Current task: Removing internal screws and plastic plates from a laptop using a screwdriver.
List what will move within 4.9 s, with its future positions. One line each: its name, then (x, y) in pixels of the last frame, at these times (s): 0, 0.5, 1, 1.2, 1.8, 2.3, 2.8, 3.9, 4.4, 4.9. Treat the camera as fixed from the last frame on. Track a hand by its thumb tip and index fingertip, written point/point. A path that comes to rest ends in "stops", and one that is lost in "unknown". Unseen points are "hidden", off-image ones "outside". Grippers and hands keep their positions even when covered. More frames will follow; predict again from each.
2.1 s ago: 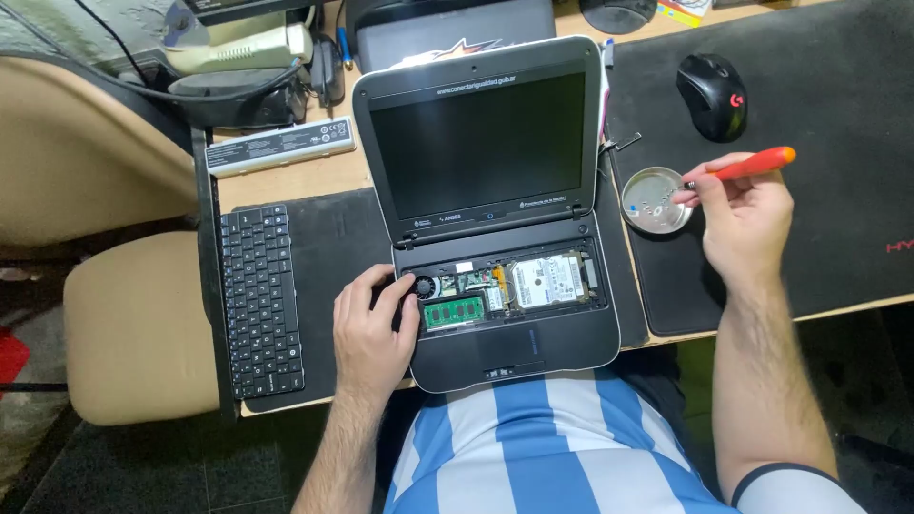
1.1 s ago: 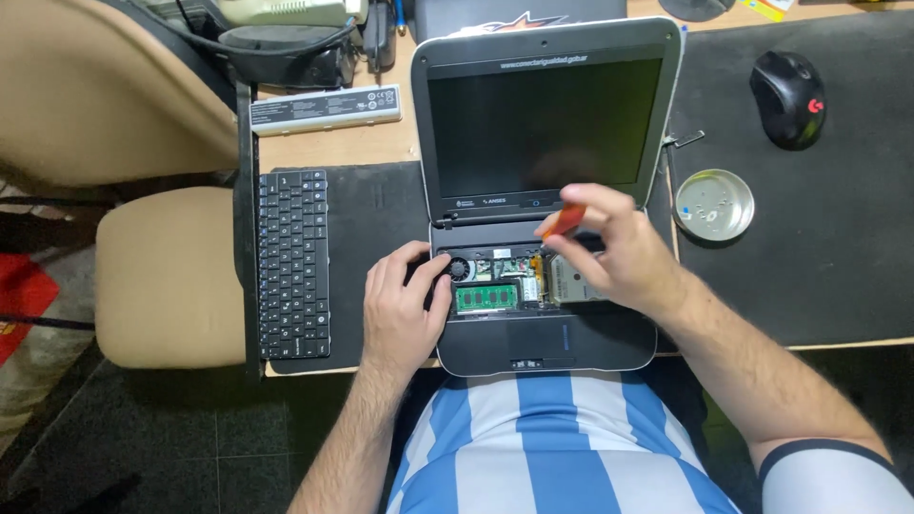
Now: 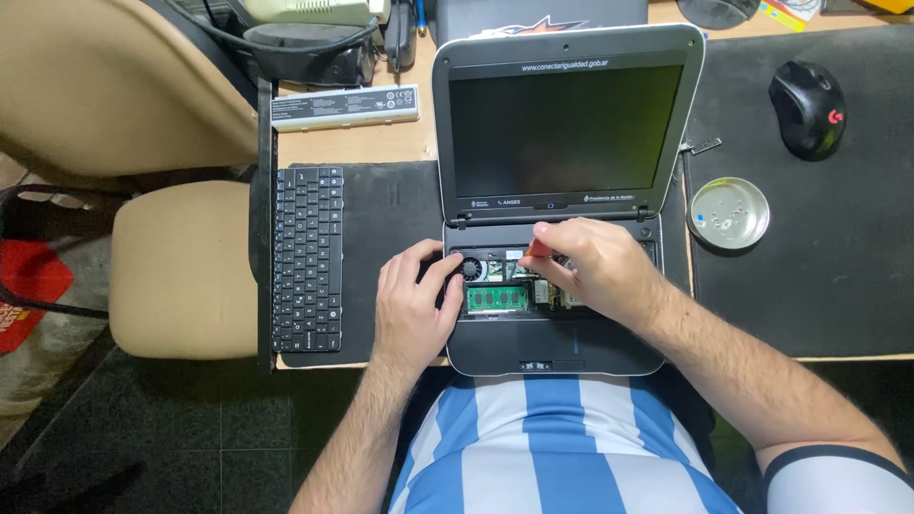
right hand: (533, 258)/(531, 232) (538, 266)/(522, 247) (544, 248)/(523, 220) (533, 251)/(533, 241) (544, 229)/(520, 243) (543, 232)/(513, 238) (534, 245)/(528, 238) (541, 234)/(516, 234) (529, 252)/(520, 235) (535, 237)/(511, 242)

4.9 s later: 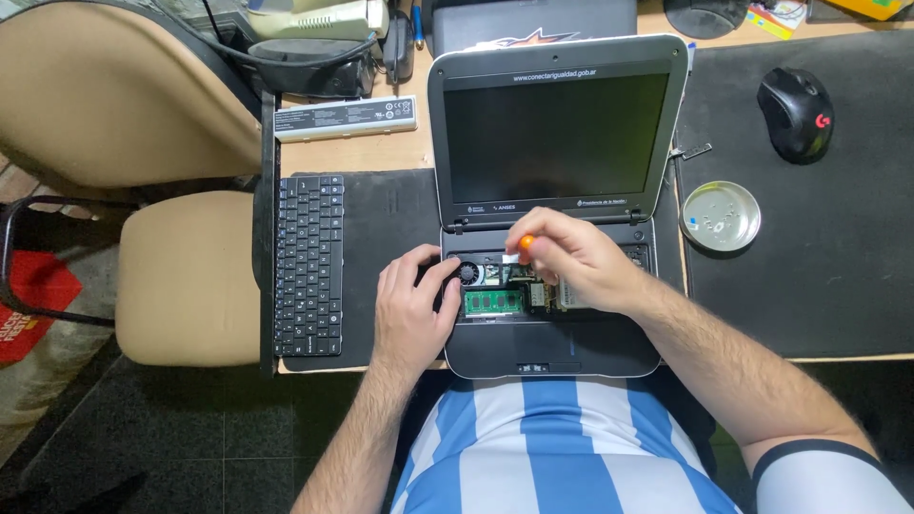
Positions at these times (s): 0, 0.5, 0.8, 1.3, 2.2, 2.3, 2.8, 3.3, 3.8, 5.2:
orange-handled screwdriver: (527, 246) (546, 231) (553, 231) (753, 216) (706, 233) (693, 228) (676, 233) (675, 241) (667, 236) (679, 234)
right hand: (530, 240)/(507, 245) (529, 244)/(520, 227) (541, 235)/(532, 222) (705, 220)/(718, 207) (674, 234)/(695, 203) (666, 235)/(730, 186) (648, 232)/(698, 211) (648, 234)/(689, 224) (644, 232)/(663, 221) (679, 227)/(694, 213)

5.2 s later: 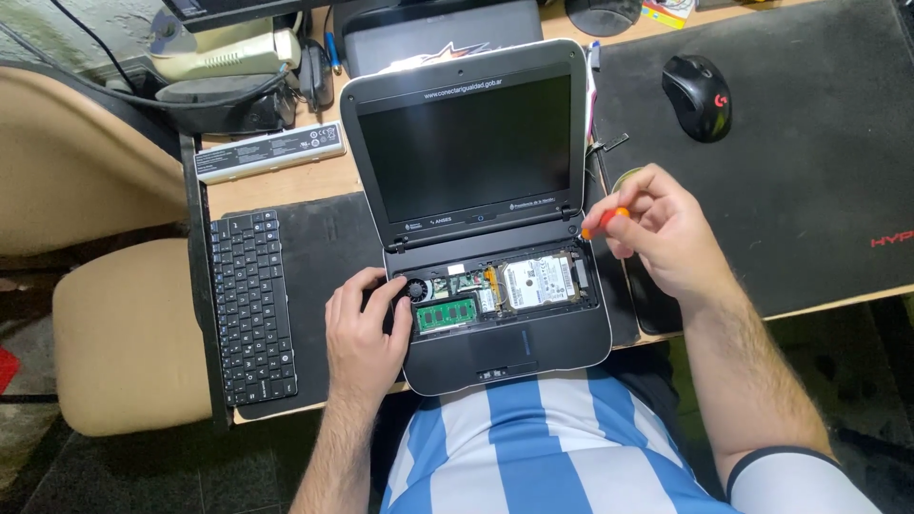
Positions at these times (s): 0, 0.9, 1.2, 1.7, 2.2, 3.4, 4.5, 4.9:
orange-handled screwdriver: (606, 221) (602, 222) (599, 220) (600, 224) (597, 222) (608, 213) (686, 213) (634, 275)
right hand: (603, 216)/(616, 200) (599, 217)/(607, 206) (611, 202)/(601, 194) (602, 211)/(605, 203) (618, 199)/(593, 213) (621, 207)/(609, 190) (652, 206)/(657, 211) (607, 285)/(665, 247)

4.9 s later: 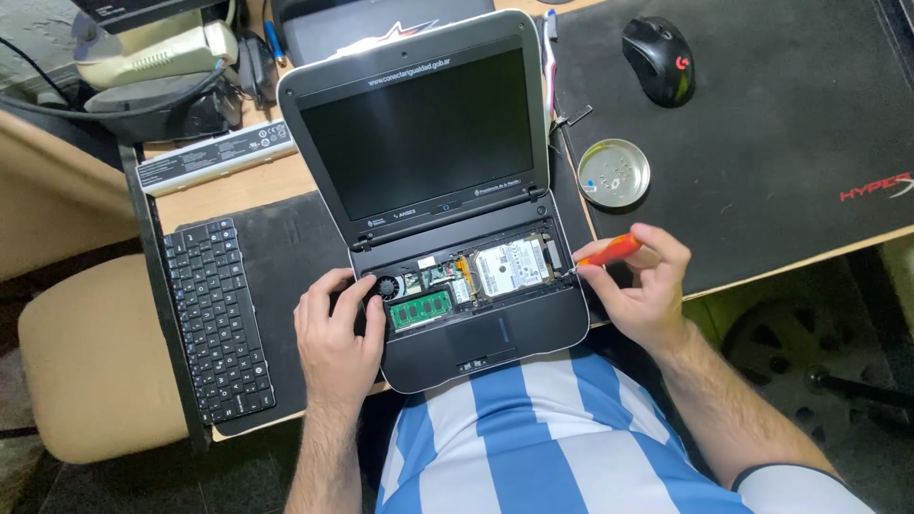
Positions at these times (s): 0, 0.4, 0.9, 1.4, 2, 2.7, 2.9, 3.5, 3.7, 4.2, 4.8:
orange-handled screwdriver: (604, 254) (599, 275) (594, 275) (591, 283) (591, 278) (590, 278) (599, 278) (587, 280) (591, 279) (590, 281) (587, 272)
right hand: (579, 266)/(632, 223) (572, 275)/(609, 254) (570, 273)/(601, 258) (569, 278)/(599, 274) (581, 281)/(588, 261) (610, 263)/(580, 277) (602, 272)/(597, 267) (607, 264)/(584, 275) (602, 269)/(593, 265) (590, 278)/(590, 273) (609, 258)/(575, 266)

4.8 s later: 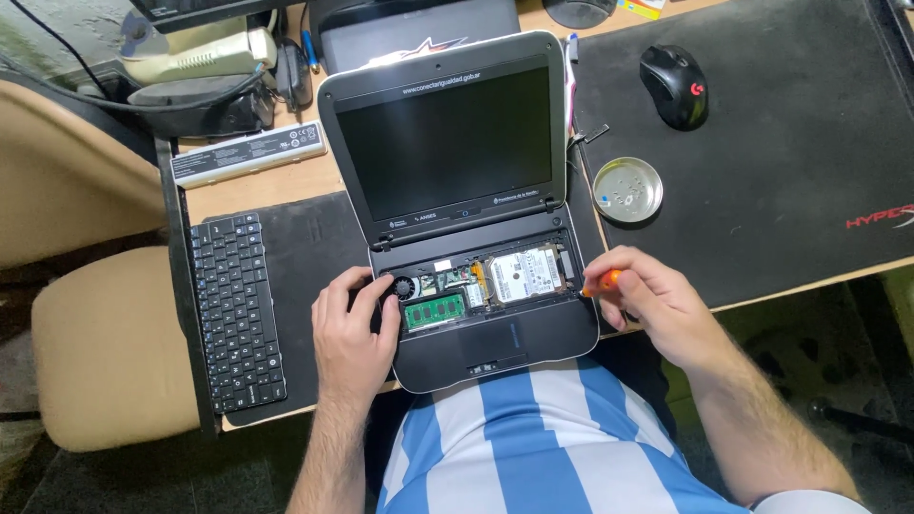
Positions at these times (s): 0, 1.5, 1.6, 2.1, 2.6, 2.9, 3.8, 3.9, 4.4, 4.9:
orange-handled screwdriver: (601, 283) (695, 211) (691, 205) (710, 193) (565, 258) (498, 293) (484, 314) (481, 315) stops
right hand: (624, 270)/(590, 277) (659, 208)/(685, 198) (654, 202)/(659, 196) (682, 189)/(688, 185) (540, 278)/(585, 226) (491, 310)/(501, 276) (481, 333)/(481, 320) (484, 333)/(481, 321) (482, 330)/(473, 319) (480, 313)/(467, 313)

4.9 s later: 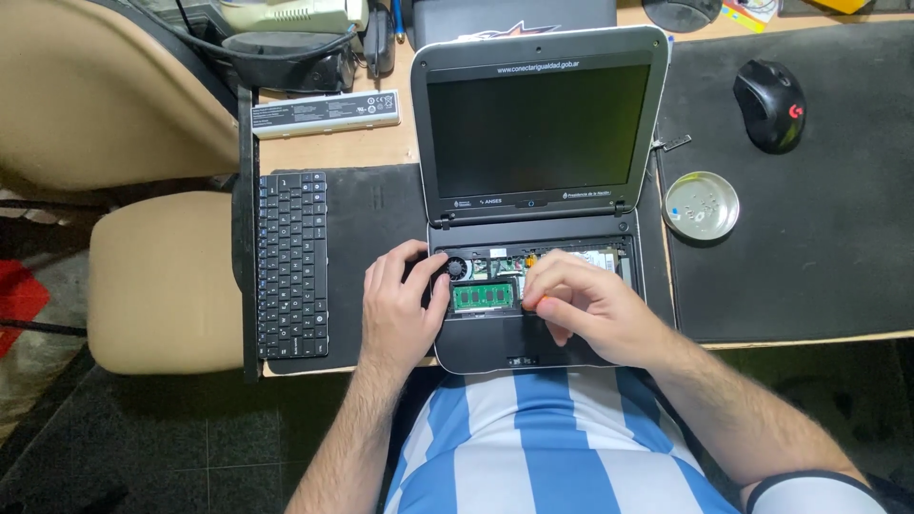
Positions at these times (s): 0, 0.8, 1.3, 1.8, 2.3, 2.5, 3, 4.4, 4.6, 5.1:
orange-handled screwdriver: (531, 303) (534, 304) (531, 303) (536, 298) (546, 280) (558, 274) (716, 229) (472, 302) (464, 304) (457, 309)
left hand: (442, 276)/(444, 259) (442, 275)/(444, 259) (442, 276)/(443, 259) (443, 276)/(444, 259) (442, 276)/(443, 259) (442, 276)/(443, 259) (441, 278)/(441, 258) (422, 295)/(436, 263) (433, 306)/(437, 270) (435, 302)/(438, 270)
right hand: (537, 304)/(524, 302) (529, 304)/(519, 302) (536, 294)/(513, 305) (529, 303)/(519, 289) (528, 292)/(521, 278) (546, 279)/(539, 267) (675, 238)/(701, 220) (480, 314)/(454, 284) (474, 313)/(448, 288) (466, 316)/(443, 290)

